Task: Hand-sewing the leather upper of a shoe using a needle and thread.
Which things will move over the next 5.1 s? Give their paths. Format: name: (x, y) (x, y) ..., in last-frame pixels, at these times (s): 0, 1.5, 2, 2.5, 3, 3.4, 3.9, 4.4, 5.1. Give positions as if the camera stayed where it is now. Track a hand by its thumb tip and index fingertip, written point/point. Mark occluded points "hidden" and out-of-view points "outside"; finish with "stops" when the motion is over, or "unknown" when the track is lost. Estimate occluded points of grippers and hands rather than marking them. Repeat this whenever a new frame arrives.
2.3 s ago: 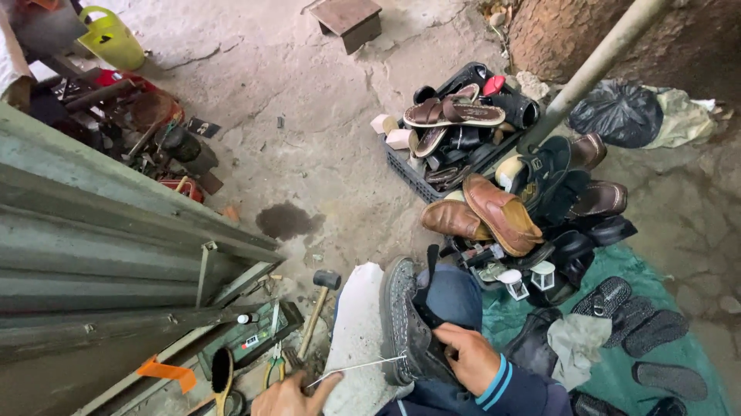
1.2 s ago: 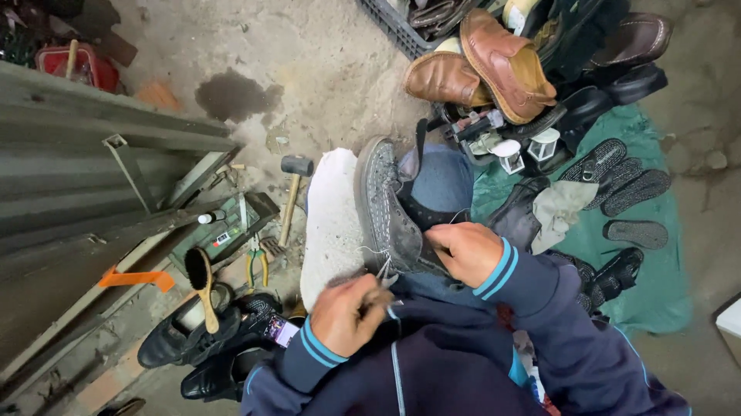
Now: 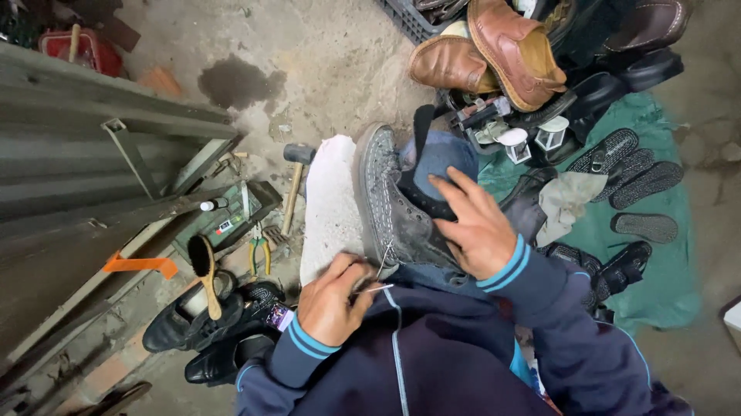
dark gray leather boot: (398, 208) (398, 212) (398, 210) (396, 209) (396, 210) (398, 206) (391, 203) (389, 194) (393, 194)
stitching awl needle: (375, 289) (399, 264) (400, 262) (399, 255) (397, 262) (403, 254) (373, 250) (333, 245) (334, 243)
white sewing thread: (382, 261) (443, 231) (442, 230) (443, 228) (447, 233) (459, 244) (358, 215) stops
left hand: (378, 288)/(372, 276) (387, 270)/(381, 270) (389, 269)/(379, 270) (385, 264)/(379, 269) (383, 268)/(385, 259) (386, 264)/(384, 262) (372, 252)/(357, 238) (348, 237)/(337, 216) (354, 241)/(340, 214)
right hand: (443, 228)/(442, 227) (475, 197)/(466, 202) (473, 194)/(466, 201) (471, 192)/(463, 198) (471, 194)/(464, 203) (476, 213)/(469, 224) (414, 240)/(416, 211) (389, 274)/(397, 227) (393, 236)/(398, 212)

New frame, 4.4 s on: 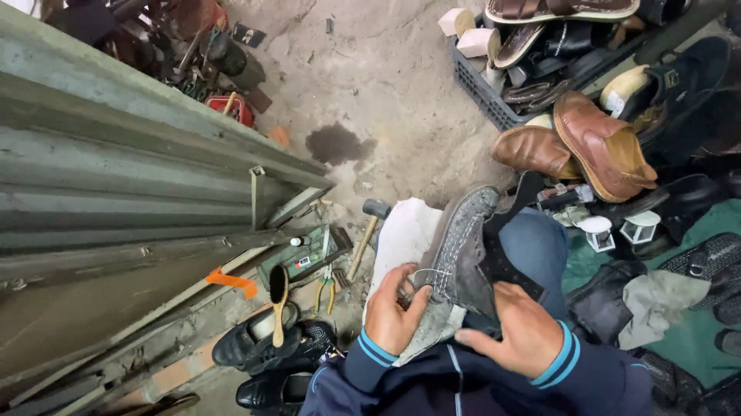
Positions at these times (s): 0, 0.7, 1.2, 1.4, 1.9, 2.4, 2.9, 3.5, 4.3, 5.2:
dark gray leather boot: (469, 257) (472, 257) (477, 260) (476, 259) (474, 254) (479, 253) (479, 253) (467, 259) (463, 285) (460, 290)
stitching awl needle: (411, 294) (411, 292) (429, 290) (439, 290) (444, 286) (448, 285) (451, 285) hidden hidden hidden
left hand: (426, 288)/(418, 267) (430, 294)/(420, 267) (412, 320)/(420, 290) (417, 319)/(433, 292) (423, 306)/(444, 290) (425, 304)/(449, 289) (428, 305)/(453, 290) (434, 325)/(456, 287) (424, 321)/(452, 309) (415, 329)/(430, 308)
right hand: (459, 333)/(471, 290) (468, 297)/(472, 275) (474, 297)/(469, 284) (480, 292)/(475, 281) (479, 289)/(474, 281) (479, 290)/(472, 281) (479, 294)/(472, 287) (476, 291)/(467, 288) (484, 302)/(466, 289) (524, 339)/(520, 301)

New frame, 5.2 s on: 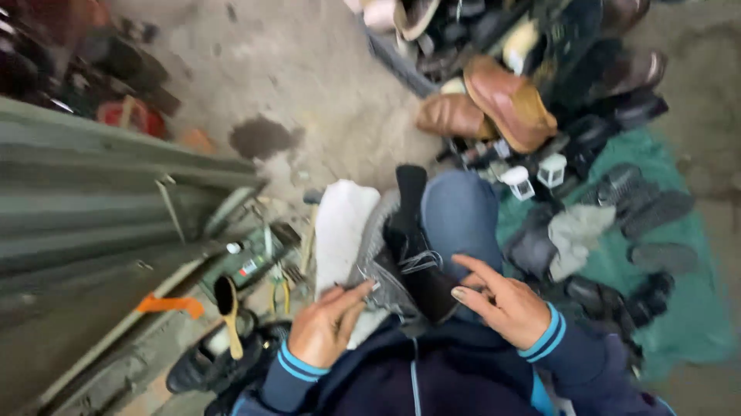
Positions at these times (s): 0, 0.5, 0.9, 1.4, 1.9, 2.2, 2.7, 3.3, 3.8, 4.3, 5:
stitching awl needle: hidden (369, 287) (370, 286) (372, 284) hidden hidden hidden hidden hidden (363, 286) (295, 302)
white sewing thread: (419, 261) (462, 253) (404, 266) (413, 271) (384, 275) (384, 274) (384, 273) (383, 274) (381, 268) (375, 277) (351, 282)
left hand: (359, 307)/(371, 284) (356, 309)/(368, 285) (356, 307)/(370, 283) (361, 305)/(373, 282) (375, 302)/(389, 285) (371, 299)/(390, 283) (369, 295)/(389, 281) (366, 307)/(388, 279) (370, 299)/(386, 275) (344, 297)/(351, 296) (320, 303)/(281, 308)
right hand: (459, 292)/(453, 258) (612, 224)/(606, 229) (407, 272)/(407, 256) (442, 258)/(436, 269) (409, 285)/(406, 272) (408, 286)/(401, 264) (409, 293)/(402, 269) (407, 287)/(398, 267) (405, 280)/(394, 259) (435, 281)/(426, 286) (447, 270)/(428, 247)

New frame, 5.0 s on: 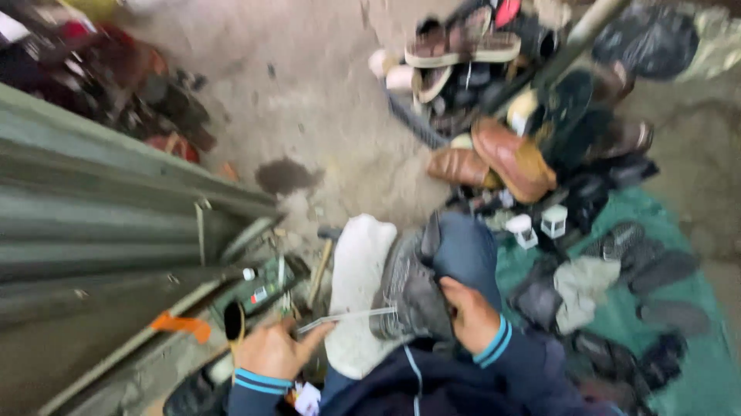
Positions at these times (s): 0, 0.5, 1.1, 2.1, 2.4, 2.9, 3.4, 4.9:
dark gray leather boot: (415, 289) (421, 292) (416, 293) (418, 302) (426, 296) (425, 293) (422, 285) (408, 256)
stitching awl needle: (308, 327) (343, 322) (385, 337) (388, 329) (389, 327) (400, 321) (405, 347) (358, 316)
white sewing thread: (361, 313) (462, 288) (395, 327) (394, 322) (396, 313) (397, 310) (470, 293) (391, 292)
left hand: (331, 329)/(294, 333) (360, 321)/(353, 316) (394, 337)/(371, 356) (377, 320)/(382, 316) (381, 316)/(387, 304) (394, 317)/(395, 315) (404, 333)/(385, 343) (362, 320)/(364, 293)
right hand: (454, 309)/(437, 285) (489, 290)/(480, 283) (454, 345)/(447, 339) (470, 301)/(465, 297) (485, 298)/(477, 289) (457, 311)/(453, 313) (522, 278)/(511, 285) (418, 291)/(429, 248)

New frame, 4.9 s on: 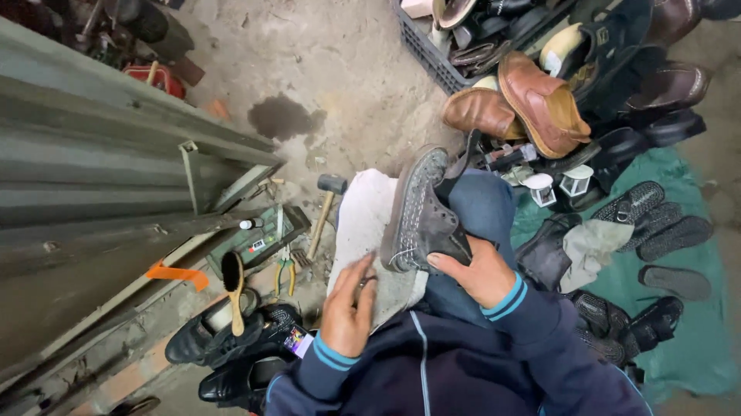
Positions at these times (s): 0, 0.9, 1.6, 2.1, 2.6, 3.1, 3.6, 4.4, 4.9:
dark gray leather boot: (424, 215) (429, 212) (426, 213) (423, 213) (424, 214) (419, 244) (418, 242) (427, 249) (429, 243)
stitching awl needle: (366, 277) (398, 269) (406, 260) hidden hidden hidden hidden hidden hidden
white sewing thread: (403, 254) (403, 254) (403, 254) (425, 253) (447, 252) (471, 250) (398, 264) stops
left hand: (370, 282)/(373, 253) (381, 296)/(395, 269) (389, 291)/(407, 267) (398, 288)/(415, 255) (410, 275)/(421, 251) (379, 294)/(402, 268) (382, 291)/(393, 268) (385, 287)/(399, 268) (385, 275)/(404, 261)
right hand: (433, 254)/(446, 207) (433, 256)/(436, 242) (430, 256)/(435, 244) (432, 255)/(431, 254) (435, 256)/(435, 246) (505, 234)/(493, 237) (460, 264)/(465, 267) (429, 269)/(425, 257) (440, 262)/(451, 223)

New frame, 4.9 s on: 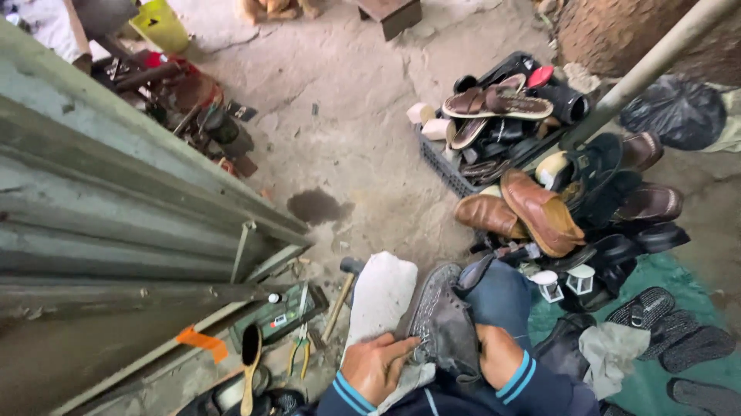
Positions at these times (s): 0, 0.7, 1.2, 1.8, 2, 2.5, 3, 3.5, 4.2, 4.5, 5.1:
dark gray leather boot: (443, 324) (439, 321) (444, 324) (448, 322) (451, 322) (448, 322) (447, 326) (451, 318) (449, 316) (455, 323) (445, 305)
stitching awl needle: hidden (402, 347) (369, 354) (422, 354) (424, 358) (418, 353) (420, 374) (412, 364) (442, 395) (455, 399) (408, 340)
white sewing thread: (416, 344) (411, 342) (406, 349) (422, 331) (419, 335) (425, 344) (420, 348) (431, 343) (497, 339) (508, 341) (426, 334)
left hand: (403, 350)/(420, 339) (420, 347)/(386, 346) (389, 359)/(353, 367) (415, 343)/(418, 336) (414, 348)/(417, 341) (415, 365)/(396, 378) (424, 372)/(407, 358) (419, 358)/(421, 355) (432, 378)/(422, 381) (439, 374)/(432, 382) (396, 364)/(402, 335)
right hand: (453, 345)/(463, 308) (440, 345)/(434, 337) (486, 334)/(479, 330) (467, 342)/(458, 334) (464, 346)/(463, 348) (465, 340)/(473, 358) (482, 349)/(475, 354) (493, 340)/(482, 328) (541, 318)/(542, 340) (546, 317)/(551, 345) (455, 333)/(455, 324)

